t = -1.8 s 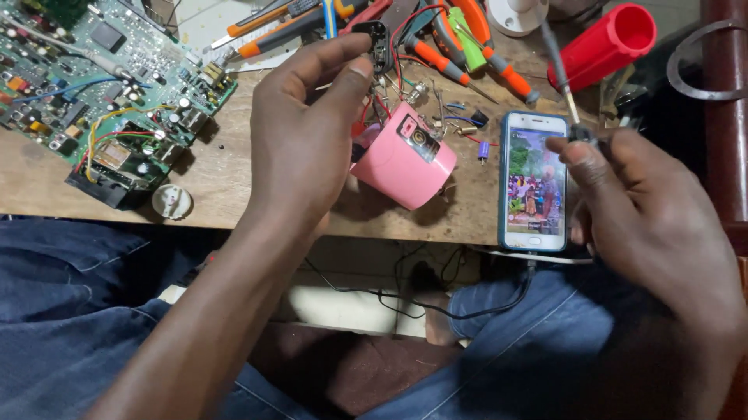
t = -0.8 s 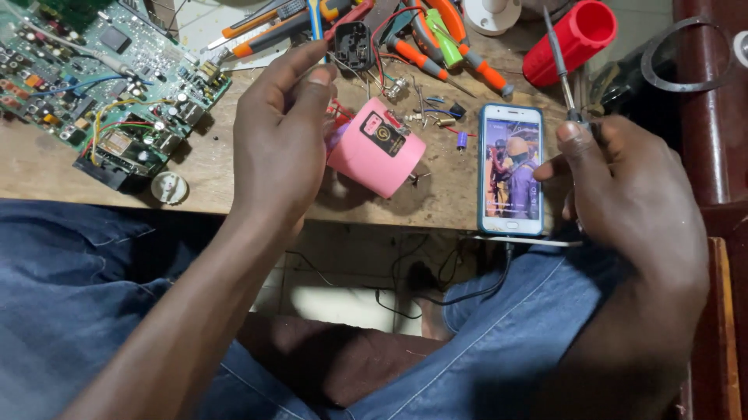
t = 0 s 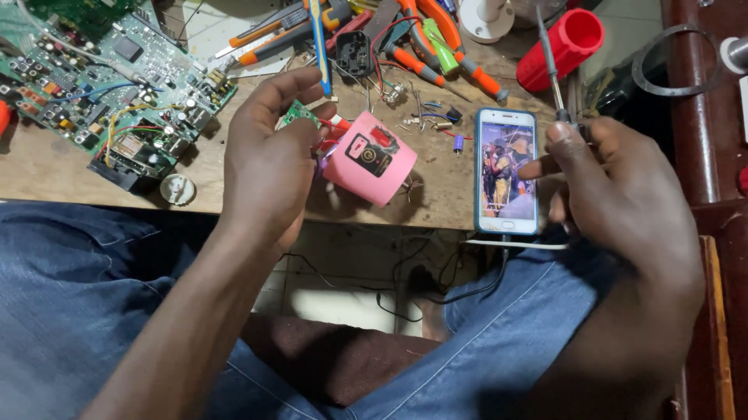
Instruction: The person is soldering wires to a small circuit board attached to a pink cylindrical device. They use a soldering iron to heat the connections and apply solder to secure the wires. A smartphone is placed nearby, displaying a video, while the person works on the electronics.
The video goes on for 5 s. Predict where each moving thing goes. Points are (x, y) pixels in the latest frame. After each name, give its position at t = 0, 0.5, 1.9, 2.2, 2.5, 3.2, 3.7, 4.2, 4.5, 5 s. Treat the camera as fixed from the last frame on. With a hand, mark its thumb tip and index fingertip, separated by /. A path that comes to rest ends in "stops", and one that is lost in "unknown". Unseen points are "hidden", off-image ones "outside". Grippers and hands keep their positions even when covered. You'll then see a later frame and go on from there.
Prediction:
soldering iron with translucent handle: (562, 114) (441, 122) (421, 148) (429, 148) (453, 140) (458, 148) (447, 172) (441, 176) stops
small round metal component: (394, 96) (394, 96) (394, 96) (394, 96) (397, 92) (404, 82) (391, 82) (393, 90) stops
left hand: (307, 133)/(319, 80) (309, 131)/(323, 78) (364, 152)/(345, 112) (373, 117)/(366, 108) (371, 84)/(371, 100) (389, 82)/(403, 78) (376, 90)/(393, 78) (367, 92)/(396, 89) (368, 92)/(397, 93) (369, 94)/(400, 96)
right hand: (555, 127)/(550, 160) (433, 141)/(442, 140) (425, 169)/(436, 165) (431, 169)/(447, 166) (452, 161)/(462, 164) (460, 176)/(469, 175) (458, 198)/(462, 190) (450, 201)/(464, 203) (451, 202)/(468, 208) (450, 198)/(476, 210)

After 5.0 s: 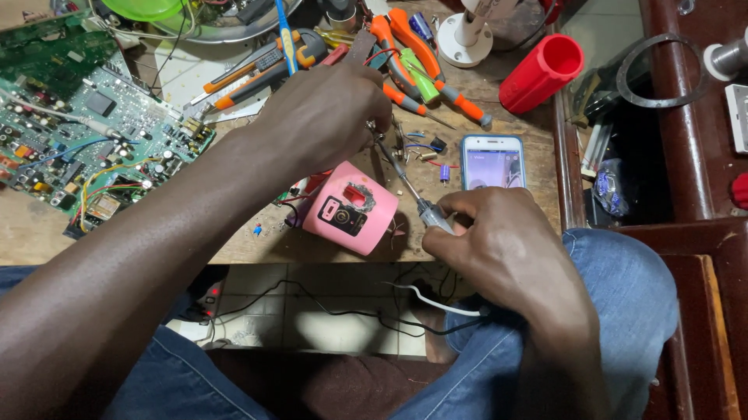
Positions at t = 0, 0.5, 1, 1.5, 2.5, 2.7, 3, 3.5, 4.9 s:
soldering iron with translucent handle: (425, 208) (442, 212) (447, 205) (443, 205) (460, 185) (456, 182) (470, 176) (419, 188) (407, 190)
small round metal component: (374, 129) (375, 133) (378, 118) (380, 118) (376, 104) (383, 108) (372, 118) hidden hidden
left hand: (349, 129)/(381, 128) (340, 123)/(365, 134) (352, 111)/(375, 116) (365, 115)/(383, 121) (367, 106)/(372, 104) (375, 111)/(386, 105) (355, 119)/(366, 113) (357, 127)/(358, 135) (306, 97)/(290, 110)
right hand: (437, 236)/(465, 246) (453, 238)/(454, 228) (465, 235)/(458, 210) (461, 233)/(453, 227) (461, 219)/(469, 229) (454, 218)/(468, 220) (463, 210)/(475, 213) (417, 212)/(438, 222) (415, 210)/(431, 203)

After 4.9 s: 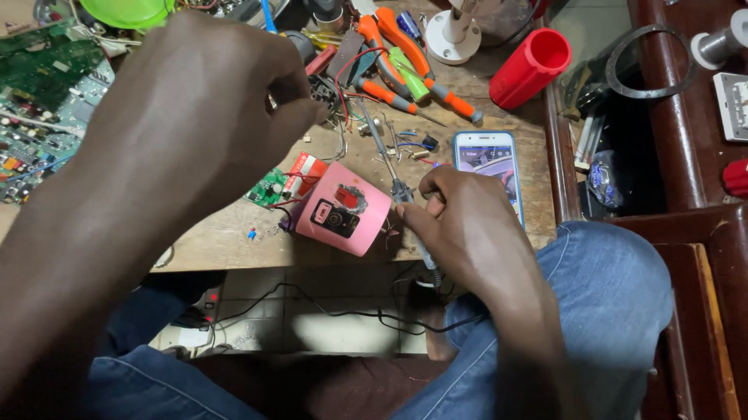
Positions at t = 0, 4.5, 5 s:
left hand: (293, 100)/(279, 114) (242, 202)/(233, 179) (247, 196)/(242, 164)
right hand: (409, 209)/(425, 202) (672, 158)/(659, 120) (578, 112)/(584, 112)

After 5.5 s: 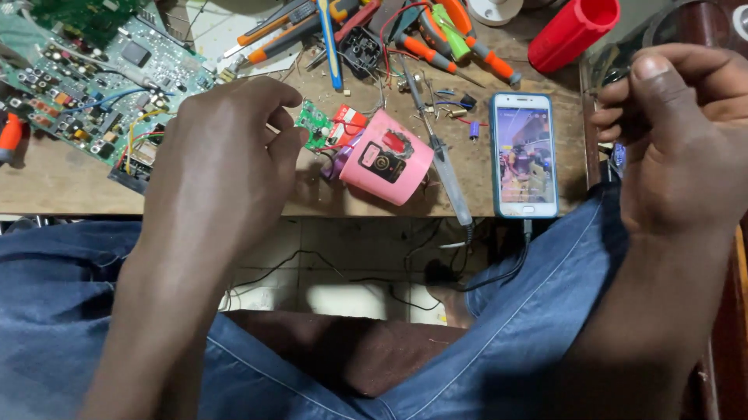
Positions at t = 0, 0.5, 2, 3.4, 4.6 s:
left hand: (289, 131)/(295, 102) (301, 123)/(271, 149) (211, 84)/(173, 183) (289, 75)/(285, 180) (279, 108)/(240, 95)
right hand: (643, 61)/(648, 62) (575, 111)/(552, 101) (599, 86)/(585, 85) (554, 164)/(564, 152) (389, 174)/(416, 113)

